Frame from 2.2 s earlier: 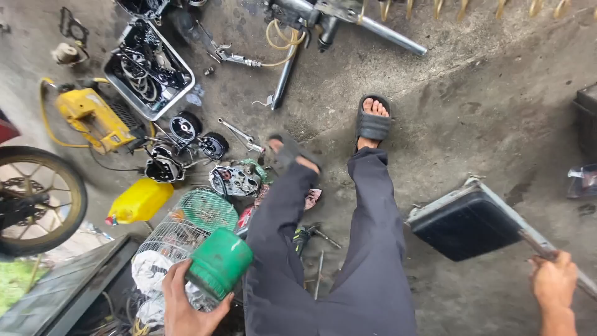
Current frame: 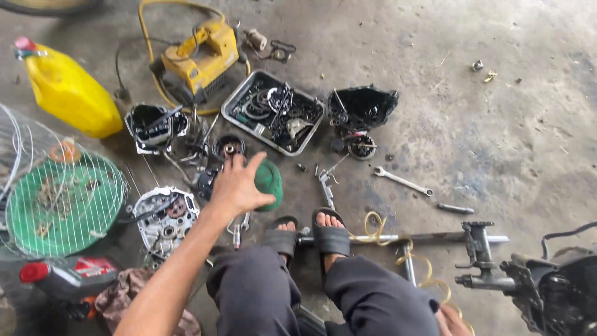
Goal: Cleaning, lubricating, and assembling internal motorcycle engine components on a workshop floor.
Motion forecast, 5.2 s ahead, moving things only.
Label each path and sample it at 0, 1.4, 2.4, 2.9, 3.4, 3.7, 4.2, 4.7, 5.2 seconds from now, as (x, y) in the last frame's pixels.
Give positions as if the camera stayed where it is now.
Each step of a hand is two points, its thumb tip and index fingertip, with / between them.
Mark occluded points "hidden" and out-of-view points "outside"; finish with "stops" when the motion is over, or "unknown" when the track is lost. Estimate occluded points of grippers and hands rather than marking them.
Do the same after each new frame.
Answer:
green grease jar: (265, 189) (320, 183) (316, 193) (305, 187) (314, 197) (303, 185) (286, 174) (299, 175) (298, 174)
green jar lid: (269, 183) (308, 197) (297, 210) (280, 212) (261, 192) stops
left hand: (274, 200)/(263, 156) (312, 203)/(321, 176) (296, 204)/(313, 188) (266, 173)/(280, 197) (291, 204)/(276, 169) (304, 188)/(288, 158) (290, 188)/(274, 156) (304, 191)/(286, 158) (300, 191)/(285, 158)
right hand: (425, 301)/(424, 286) (332, 171)/(328, 172) (324, 175)/(319, 176) (322, 162)/(320, 165) (327, 173)/(321, 175) (325, 169)/(321, 174) (339, 227)/(339, 223) (295, 175)/(292, 163) (291, 169)/(292, 165)

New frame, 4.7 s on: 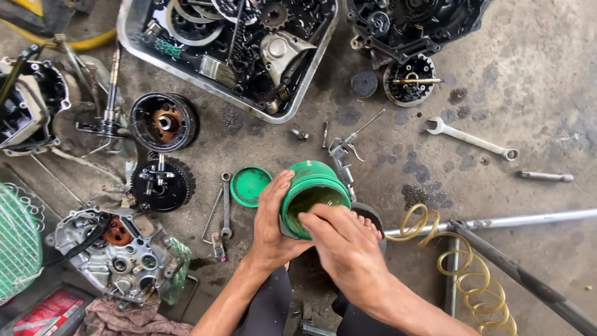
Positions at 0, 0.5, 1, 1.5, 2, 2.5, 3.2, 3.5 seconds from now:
green grease jar: (314, 196) (313, 192) (313, 194) (288, 183) (221, 135) stops
pink rag: (131, 319) (131, 319) (131, 319) (131, 319) (131, 319) (131, 319) (186, 328) hidden
small metal pin: hidden hidden hidden (301, 203) (359, 172) (379, 179) (342, 201) hidden
left hand: (325, 229)/(290, 185) (318, 226)/(288, 186) (317, 227)/(289, 186) (304, 213)/(254, 166) (248, 152)/(188, 135) (217, 266)/(220, 257) (176, 331)/(174, 329) (345, 176)/(340, 180)
right hand: (312, 234)/(306, 216) (302, 210)/(305, 210) (300, 214)/(300, 210) (310, 213)/(315, 205) (367, 182)/(376, 176) (387, 189)/(395, 181) (354, 207)/(361, 192) (336, 200)/(341, 190)

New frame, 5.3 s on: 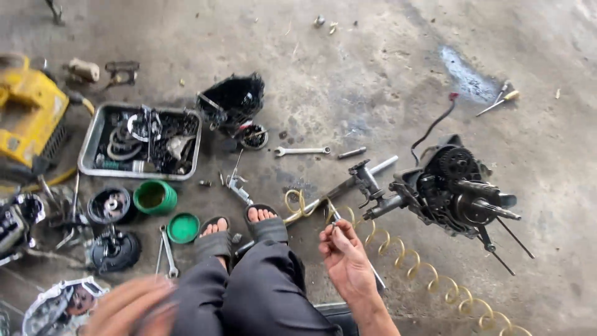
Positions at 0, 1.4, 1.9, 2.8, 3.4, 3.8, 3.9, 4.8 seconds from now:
black grooved gear shift drum: hidden (428, 183) (422, 183) (423, 248) (423, 224) (419, 229) stops
small metal pin: hidden (362, 209) (367, 208) (420, 263) (421, 247) (419, 243) (420, 243) (408, 240)
left hand: (213, 292)/(209, 270) (356, 219)/(362, 211) (361, 223)/(364, 215) (406, 260)/(406, 257) (405, 258)/(410, 252) (404, 254)/(410, 249) (404, 254)/(409, 250) (403, 247)/(402, 240)
right hand: (337, 233)/(338, 224) (427, 197)/(439, 173) (426, 196)/(432, 192) (422, 252)/(462, 253) (444, 233)/(416, 209) (439, 238)/(411, 215) stops

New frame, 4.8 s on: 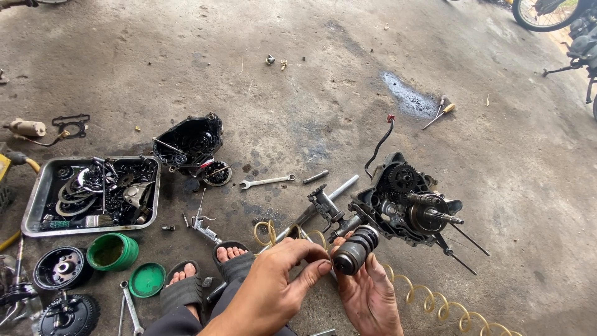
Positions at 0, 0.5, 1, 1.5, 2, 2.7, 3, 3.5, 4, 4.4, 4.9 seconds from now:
black grooved gear shift drum: (355, 250) (348, 249) (337, 250) (370, 252) (277, 248) (150, 322) (170, 316) (162, 323) (149, 335) outside outside
left hand: (327, 270)/(328, 263) (321, 264)/(327, 262) (306, 266)/(314, 260) outside outside outside outside outside outside outside outside
right hand: (372, 257)/(351, 236) (365, 258)/(344, 238) (355, 257)/(334, 242) (379, 255)/(360, 245) (287, 246)/(286, 245) (162, 322)/(156, 317) (181, 316)/(176, 311) (176, 328)/(169, 317) outside/(156, 327) outside outside

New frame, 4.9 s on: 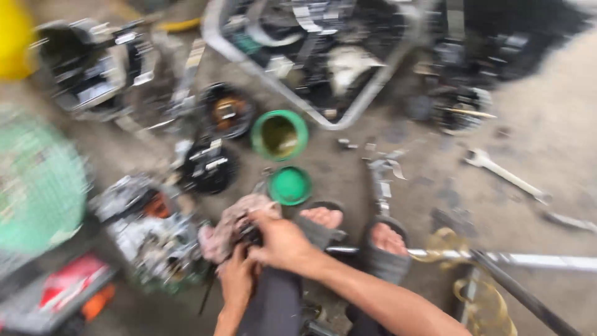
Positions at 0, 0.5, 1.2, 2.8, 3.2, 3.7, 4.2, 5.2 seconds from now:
pink rag: (235, 229) (239, 225) (247, 253) stops
black grooved gear shift drum: (250, 233) (256, 224) (265, 212) stops
left hand: (254, 259)/(251, 248) (267, 253)/(260, 245) (372, 299)/(387, 281) (388, 317)/(402, 314) (389, 311)/(409, 284) outside/(447, 326) (411, 331)/(451, 329) (379, 288)/(397, 270)
right hand: (255, 252)/(251, 220) (265, 223)/(261, 202) (271, 229)/(264, 201) (285, 248)/(278, 227) (314, 227)/(307, 206) (310, 230)/(308, 212) (308, 232)/(304, 210) (311, 235)/(310, 208)

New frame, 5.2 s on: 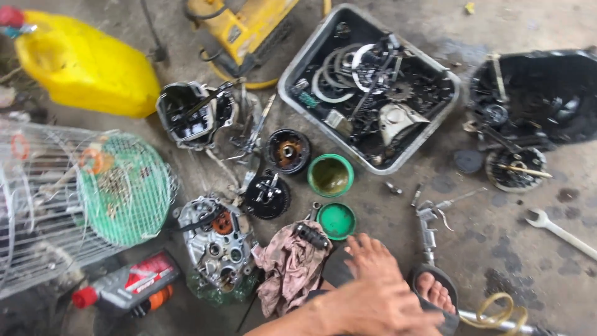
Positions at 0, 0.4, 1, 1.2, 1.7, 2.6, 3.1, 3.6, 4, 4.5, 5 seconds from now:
small metal pin: hidden hidden hidden hidden hidden hidden (353, 220) (424, 228) (411, 232) (396, 237) (383, 240)
left hand: (414, 322)/(435, 308) (238, 171)/(236, 170) (281, 158)/(283, 155) (292, 153)/(297, 156) (298, 151)/(303, 158) (295, 148)/(295, 153) (344, 220)/(350, 214) (370, 231)/(379, 223) (315, 233)/(320, 226) (273, 252)/(278, 251) (300, 278)/(298, 267)
right hand: (352, 264)/(353, 238) (416, 250)/(406, 250) (411, 249)/(398, 236) (416, 247)/(402, 234) (414, 245)/(400, 234) (407, 247)/(395, 234) (371, 249)/(370, 218) (432, 233)/(424, 229) (439, 242)/(436, 234) (432, 231)/(430, 249) (400, 237)/(379, 235)

